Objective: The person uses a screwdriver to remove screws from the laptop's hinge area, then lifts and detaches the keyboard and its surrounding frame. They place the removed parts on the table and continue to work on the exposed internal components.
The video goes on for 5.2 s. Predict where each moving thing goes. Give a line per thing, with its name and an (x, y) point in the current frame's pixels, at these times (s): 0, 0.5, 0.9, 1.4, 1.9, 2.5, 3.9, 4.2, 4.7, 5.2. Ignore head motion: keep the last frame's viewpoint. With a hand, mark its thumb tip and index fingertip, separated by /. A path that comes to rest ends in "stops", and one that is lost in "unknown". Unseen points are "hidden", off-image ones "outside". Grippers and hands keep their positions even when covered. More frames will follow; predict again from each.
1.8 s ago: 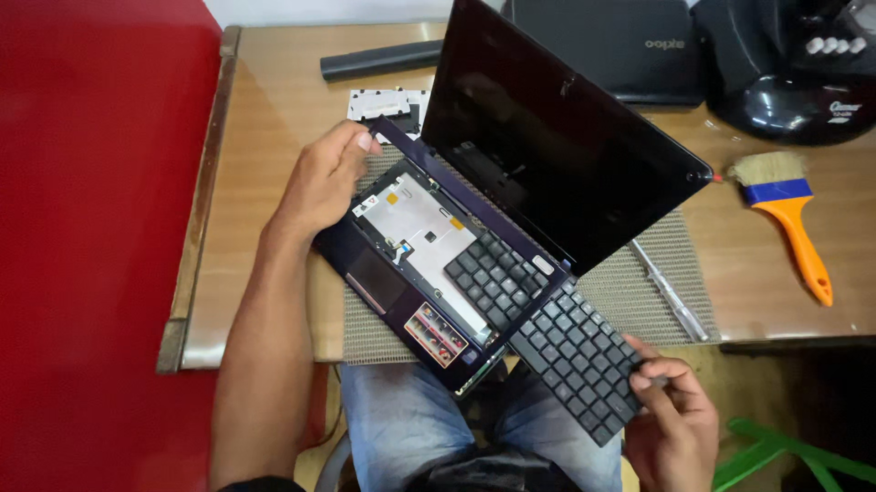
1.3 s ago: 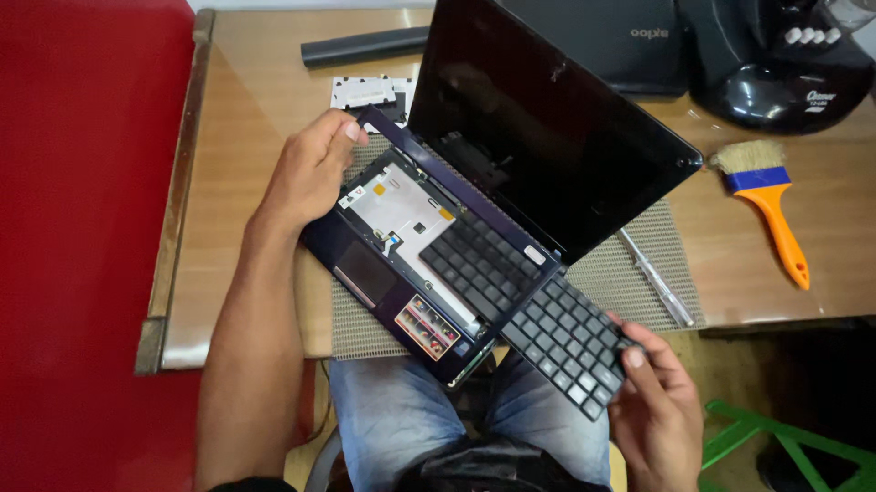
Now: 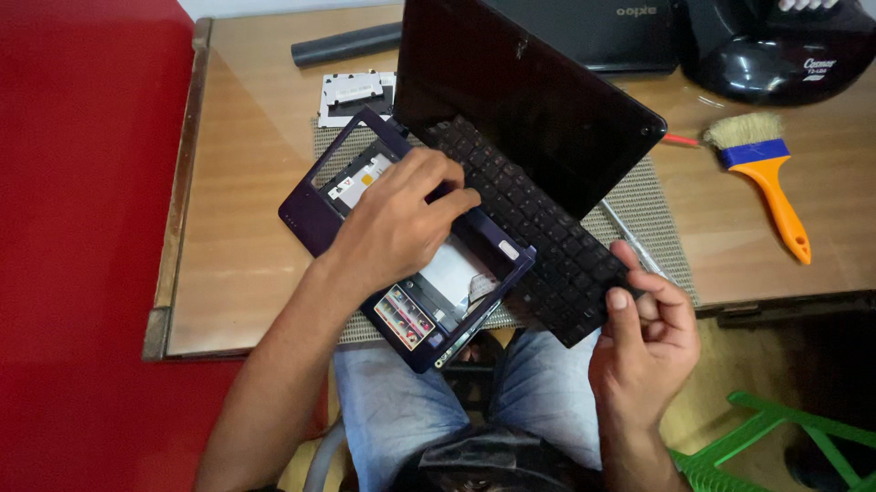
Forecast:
black laptop keyboard: (531, 230) (516, 246) (493, 251) (469, 243) (452, 247) stops
dark blue palmrest frame with touchpad: (404, 243) (406, 238) (402, 237) (405, 242) (411, 220) (392, 244) (369, 258) (370, 256) stops
left hand: (449, 196)/(470, 197) (446, 186)/(470, 187) (436, 190)/(471, 188) (448, 198)/(474, 188) (452, 180)/(461, 163) (361, 248)/(360, 225) (356, 260)/(356, 235) (356, 262)/(358, 233) (355, 262)/(358, 233) (357, 259)/(370, 227)
right hand: (618, 293)/(635, 280) (594, 294)/(618, 255) (577, 303)/(595, 271) (541, 293)/(541, 275) (510, 248)/(505, 207) (496, 270)/(496, 222) (377, 231)/(382, 222) (380, 226)/(384, 222) (389, 217)/(384, 220) (392, 215)/(387, 218)

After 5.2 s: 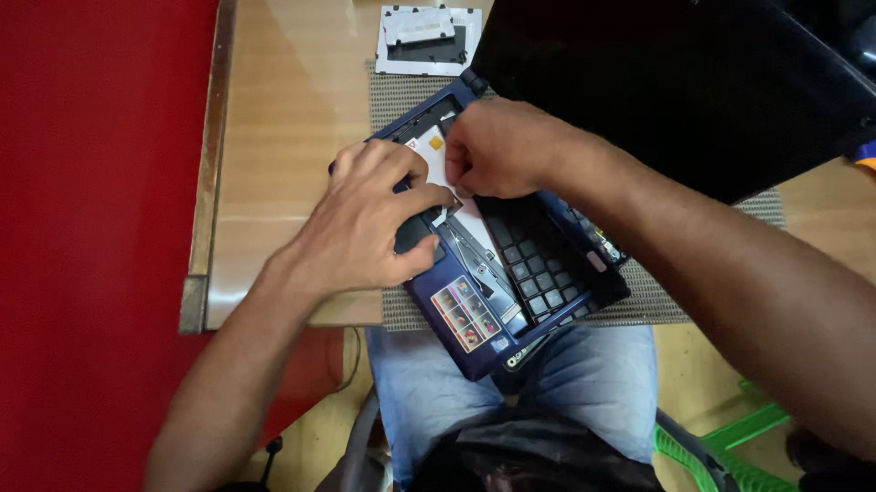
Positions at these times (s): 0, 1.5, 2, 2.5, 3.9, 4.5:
black laptop keyboard: (517, 225) (517, 225) (517, 225) (517, 225) (505, 215) (505, 213)
left hand: (432, 241)/(447, 203) (440, 248)/(439, 210) (440, 249)/(439, 214) (438, 247)/(435, 217) (445, 208)/(452, 196) (441, 180)/(440, 190)
right hand: (465, 187)/(459, 190) (462, 181)/(467, 186) (444, 213)/(456, 192) (427, 212)/(446, 189) (494, 171)/(474, 162) (488, 169)/(471, 159)

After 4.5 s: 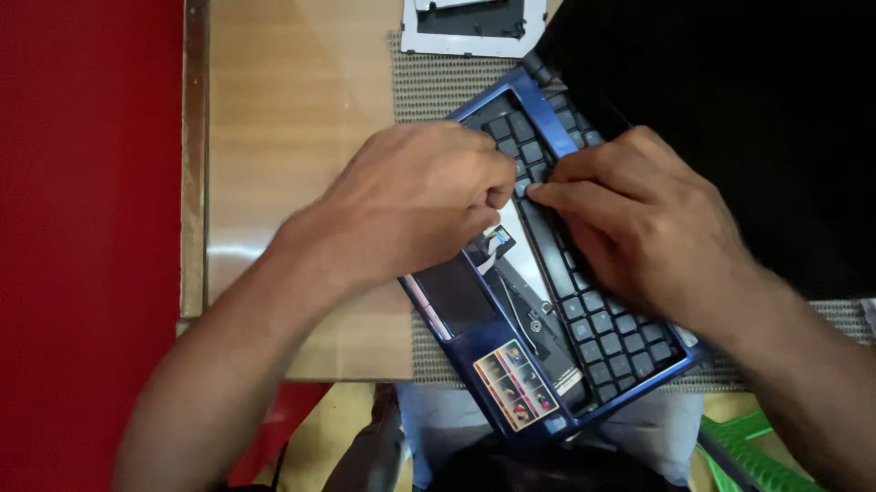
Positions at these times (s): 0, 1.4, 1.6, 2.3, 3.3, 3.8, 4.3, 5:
left hand: (487, 205)/(485, 214) (468, 209)/(473, 214) (464, 208)/(473, 213) (463, 205)/(474, 206) (449, 202)/(459, 184) (447, 201)/(460, 190) (458, 202)/(460, 189) (510, 270)/(474, 243)
right hand: (555, 200)/(533, 187) (521, 229)/(530, 221) (517, 225)/(524, 221) (509, 223)/(522, 218) (496, 234)/(523, 180) (492, 235)/(520, 190) (515, 215)/(528, 182) (576, 246)/(554, 226)

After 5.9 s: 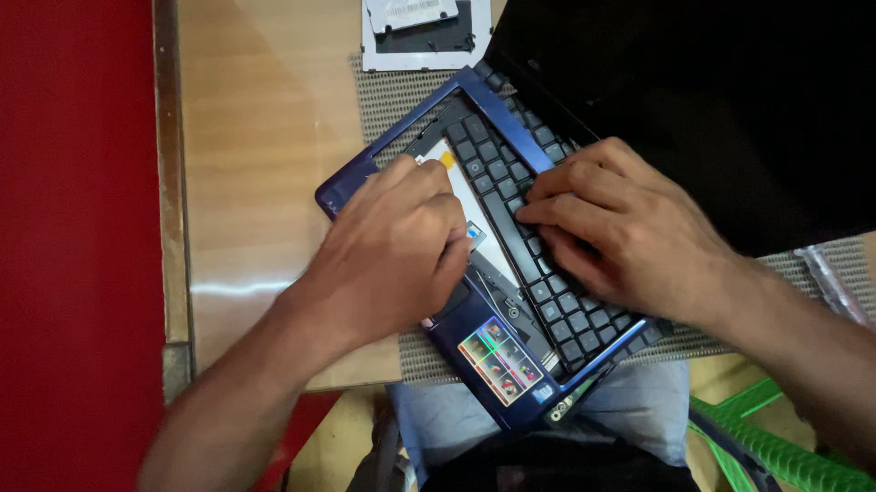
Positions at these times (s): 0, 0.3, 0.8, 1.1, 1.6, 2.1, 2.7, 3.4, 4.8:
dark blue palmrest frame with touchpad: (468, 267) (467, 268) (471, 263) (473, 272) (516, 268) (516, 249) (531, 237) (513, 234) (549, 233)
left hand: (465, 229)/(449, 249) (457, 232)/(436, 253) (397, 333)/(445, 241) (381, 298)/(434, 235) (425, 285)/(451, 245) (446, 280)/(494, 240) (423, 275)/(485, 251) (440, 281)/(478, 225) unknown
right hand: (536, 229)/(517, 211) (532, 227)/(519, 211) (534, 468)/(494, 369) (524, 446)/(514, 390) (580, 437)/(579, 410) (575, 406)/(594, 377) (660, 425)/(645, 323) (618, 426)/(598, 372) (657, 422)/(605, 411)

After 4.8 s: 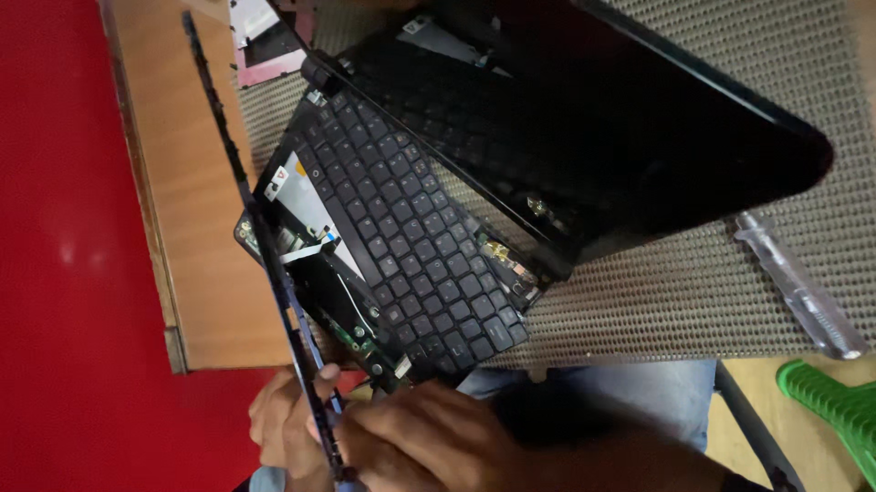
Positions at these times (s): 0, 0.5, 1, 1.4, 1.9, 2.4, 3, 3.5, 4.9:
black laptop keyboard: (408, 232) (408, 232) (408, 232) (408, 232) (408, 232) (386, 235) (371, 242) stops
dark blue palmrest frame with touchpad: (274, 267) (269, 254) (278, 260) (293, 272) (299, 275) (286, 277) (297, 275) (292, 266) (314, 263)
right hand: (352, 456)/(332, 436) (357, 456)/(330, 426) (354, 444)/(335, 427) (449, 374)/(414, 325) (440, 357)/(417, 305) (367, 273)/(366, 260) (346, 221)/(355, 227) (343, 235)/(329, 222) (404, 279)/(399, 212)

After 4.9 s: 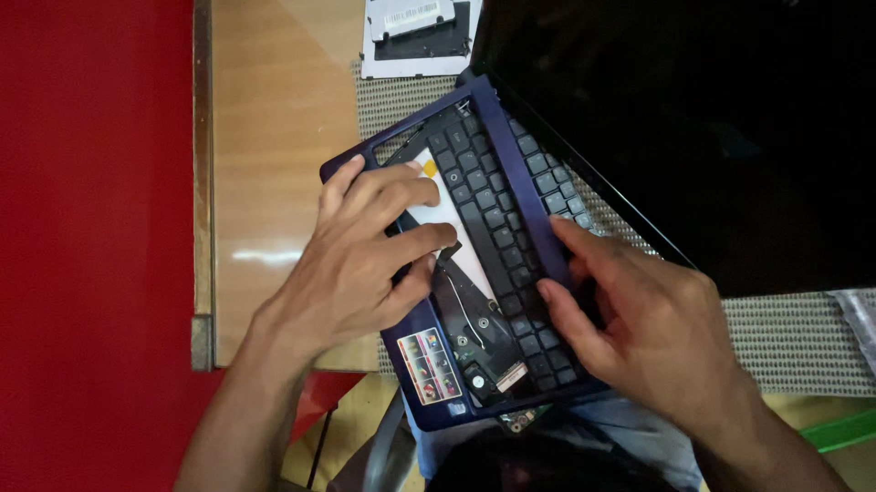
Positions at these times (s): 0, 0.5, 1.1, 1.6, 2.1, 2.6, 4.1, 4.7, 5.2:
left hand: (425, 257)/(447, 249) (429, 266)/(449, 242) (440, 232)/(435, 235) (453, 244)/(471, 196) (444, 238)/(459, 219) (434, 220)/(443, 215) (430, 243)/(481, 214) (441, 244)/(477, 211) (444, 235)/(423, 248)

